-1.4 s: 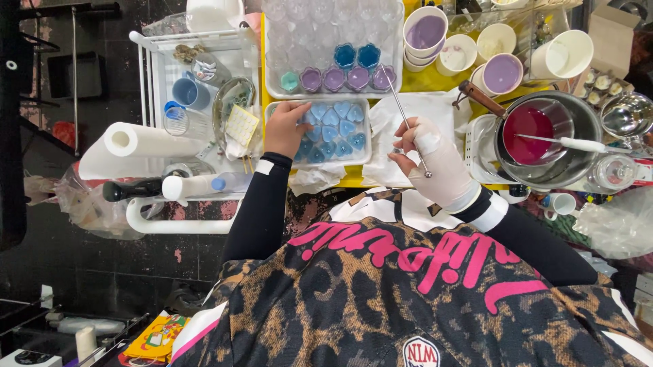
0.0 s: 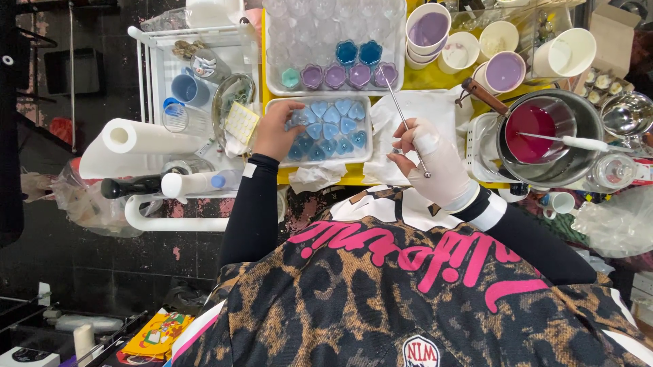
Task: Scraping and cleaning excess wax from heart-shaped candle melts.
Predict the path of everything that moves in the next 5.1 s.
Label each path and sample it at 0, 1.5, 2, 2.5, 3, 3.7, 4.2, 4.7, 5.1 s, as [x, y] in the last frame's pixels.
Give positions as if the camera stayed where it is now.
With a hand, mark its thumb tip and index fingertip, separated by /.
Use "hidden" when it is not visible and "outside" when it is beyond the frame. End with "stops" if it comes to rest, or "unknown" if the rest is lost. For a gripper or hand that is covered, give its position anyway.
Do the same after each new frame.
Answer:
blue heart-shaped candle melt: hidden hidden hidden hidden hidden hidden hidden [287, 108] [310, 121]
left hand: [303, 128]/[300, 106] [311, 124]/[306, 103] [311, 125]/[305, 103] [306, 124]/[300, 102] [298, 124]/[293, 103] [305, 123]/[301, 100] [306, 126]/[304, 103] [287, 123]/[284, 98] [308, 131]/[312, 106]

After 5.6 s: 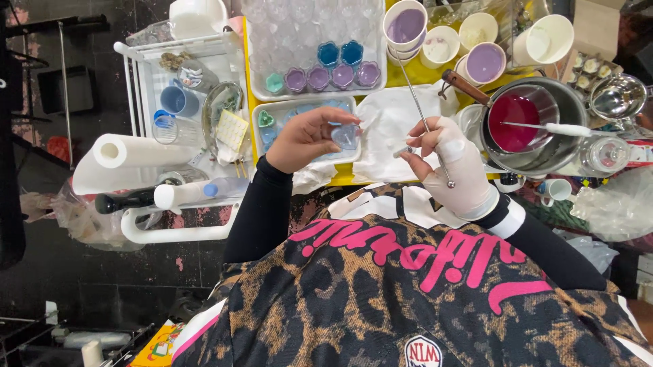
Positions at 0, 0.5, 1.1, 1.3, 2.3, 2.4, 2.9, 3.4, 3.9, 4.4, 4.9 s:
long thin metal spatula: [425, 122] [445, 124] [456, 124] [454, 124] [457, 132] [457, 132] [445, 140] [432, 140] [463, 174] [439, 159] [427, 153]
small glitter vial: [402, 152] [417, 154] [421, 158] [421, 161] [425, 165] [425, 165] [417, 165] [413, 169] [438, 180] [436, 169] [426, 161]
blue heart-shaped candle melt: [346, 136] [367, 138] [370, 134] [374, 135] [382, 127] [383, 128] [417, 135] stops
left hand: [338, 152]/[350, 120] [362, 156]/[374, 124] [361, 136]/[381, 117] [364, 137]/[383, 119] [378, 141]/[385, 118] [377, 140]/[389, 119] [394, 146]/[403, 131] [407, 181]/[417, 166] [442, 195]/[463, 187] [440, 181]/[454, 173] [430, 172]/[444, 163]
right hand: [402, 156]/[426, 147] [419, 159]/[447, 154] [427, 163]/[458, 157] [425, 165]/[454, 159] [430, 170]/[458, 164] [430, 169]/[458, 164] [419, 170]/[445, 160] [404, 194]/[437, 176] [455, 237]/[466, 212] [468, 202]/[492, 195] [532, 183]/[514, 186]

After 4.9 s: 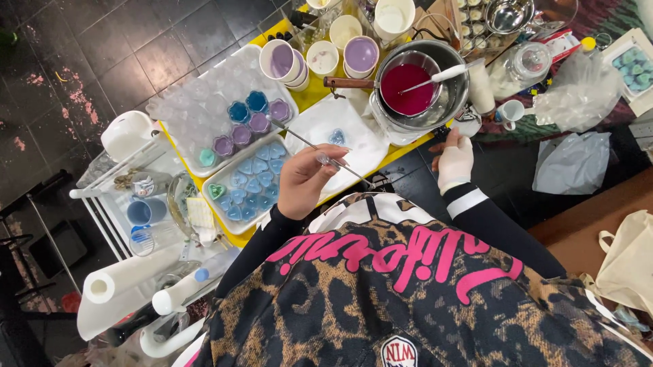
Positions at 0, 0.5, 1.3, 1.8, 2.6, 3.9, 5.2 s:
long thin metal spatula: [323, 154] [326, 154] [316, 152] [306, 154] [280, 160] [369, 94] [364, 99]
small glitter vial: [326, 161] [322, 157] [317, 157] [312, 162] [295, 170] [241, 161] [254, 146]
left hand: [336, 169]/[342, 155] [332, 164]/[337, 151] [328, 165]/[332, 150] [320, 167]/[326, 153] [307, 176]/[313, 166] [262, 160]/[247, 158] [265, 161]/[252, 144]
right hand: [457, 127]/[446, 136] [432, 140]/[445, 132] [426, 145]/[442, 144] [405, 173]/[411, 169] [334, 184]/[320, 184] [392, 81]/[390, 82] [385, 84]/[381, 86]

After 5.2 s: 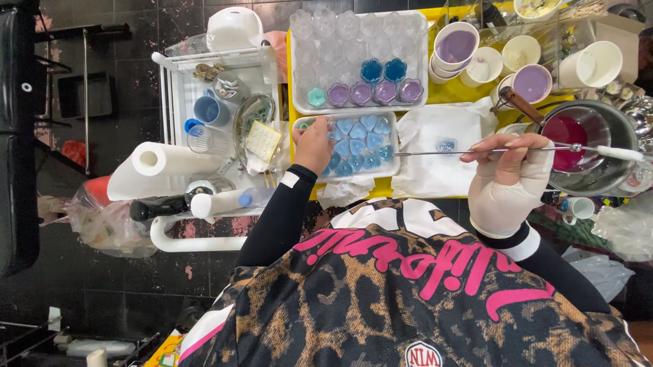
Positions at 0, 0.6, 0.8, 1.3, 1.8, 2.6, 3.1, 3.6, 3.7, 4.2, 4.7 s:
long thin metal spatula: [488, 151] [490, 151] [494, 149] [549, 148] [546, 167] [489, 191] [512, 164] [521, 147] [521, 145] [527, 138] [531, 135]
small glitter vial: [330, 125] [321, 123] [329, 130] [367, 163] [389, 179] [392, 180] [393, 178] [392, 176] stops
blue heart-shaped candle melt: hidden [327, 135] [335, 146] [398, 173] [413, 183] [411, 182] [412, 182] [412, 180] [412, 180] [416, 180] [417, 179]
left hand: [332, 143]/[330, 123] [335, 140]/[324, 122] [346, 147]/[337, 123] [396, 188]/[373, 169] [410, 198]/[391, 182] [410, 198]/[394, 180] [411, 199]/[398, 177] [411, 197]/[399, 176] [412, 197]/[404, 174] [415, 199]/[395, 181] [416, 196]/[395, 179]
right hand: [521, 151]/[512, 148] [523, 149]/[513, 149] [534, 146]/[522, 144] [597, 155]/[576, 155] [602, 172]/[595, 159] [502, 200]/[500, 186] [529, 167]/[525, 157] [558, 142]/[542, 140] [561, 144]/[540, 141] [569, 130]/[547, 132] [583, 130]/[564, 124]

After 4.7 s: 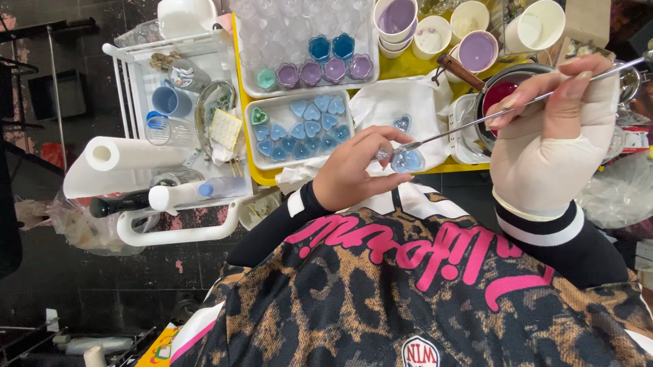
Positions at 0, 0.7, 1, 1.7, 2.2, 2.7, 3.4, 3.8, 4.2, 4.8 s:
long thin metal spatula: [520, 105] [501, 117] [499, 117] [495, 116] [494, 116] [496, 120] [498, 122] [505, 118] [518, 124] [547, 135]
small glitter vial: [382, 154] [351, 150] [351, 150] [354, 151] [357, 154] [361, 155] [359, 154] [366, 151] [375, 152] [380, 150]
blue heart-shaped candle melt: [406, 159] [392, 156] [392, 156] [391, 158] [394, 160] [397, 162] [394, 166] [403, 165] [415, 166] [422, 160]
left hand: [407, 178]/[383, 161] [391, 175]/[357, 158] [390, 175]/[357, 159] [389, 176]/[357, 159] [391, 179]/[361, 162] [394, 180]/[364, 164] [393, 182]/[370, 165] [395, 172]/[375, 162] [402, 168]/[387, 163] [407, 164]/[395, 161]
right hand: [575, 95]/[554, 91] [550, 100]/[531, 101] [544, 100]/[528, 99] [543, 97]/[524, 92] [542, 98]/[523, 94] [550, 93]/[527, 95] [546, 99]/[527, 98] [550, 98]/[532, 89] [566, 107]/[547, 103] [598, 124]/[575, 121]

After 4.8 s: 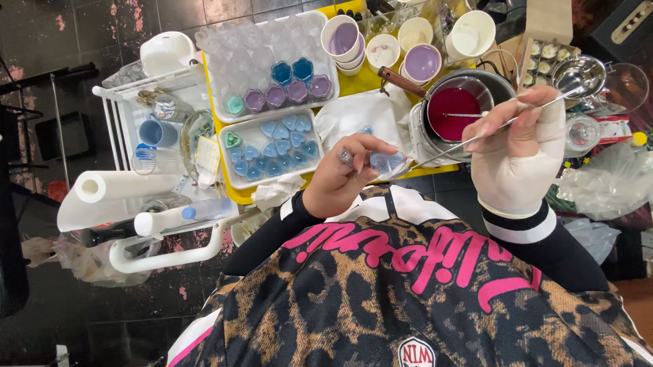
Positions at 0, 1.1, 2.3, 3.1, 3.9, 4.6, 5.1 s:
long thin metal spatula: [495, 129] [482, 126] [455, 129] stops
small glitter vial: [346, 157] [350, 154] [347, 142] [352, 144] stops
blue heart-shaped candle melt: [386, 163] [385, 168] [371, 163] [373, 165] stops
left hand: [374, 167]/[360, 165] [375, 169]/[359, 162] [360, 157]/[357, 154] [365, 159]/[362, 157] [367, 159]/[363, 154] [370, 157]/[364, 156] [369, 154]/[363, 153]
right hand: [537, 115]/[518, 114] [521, 108]/[507, 105] [498, 105]/[485, 100] [503, 106]/[489, 103] [500, 109]/[487, 106] [496, 110]/[485, 104] [494, 108]/[483, 104]

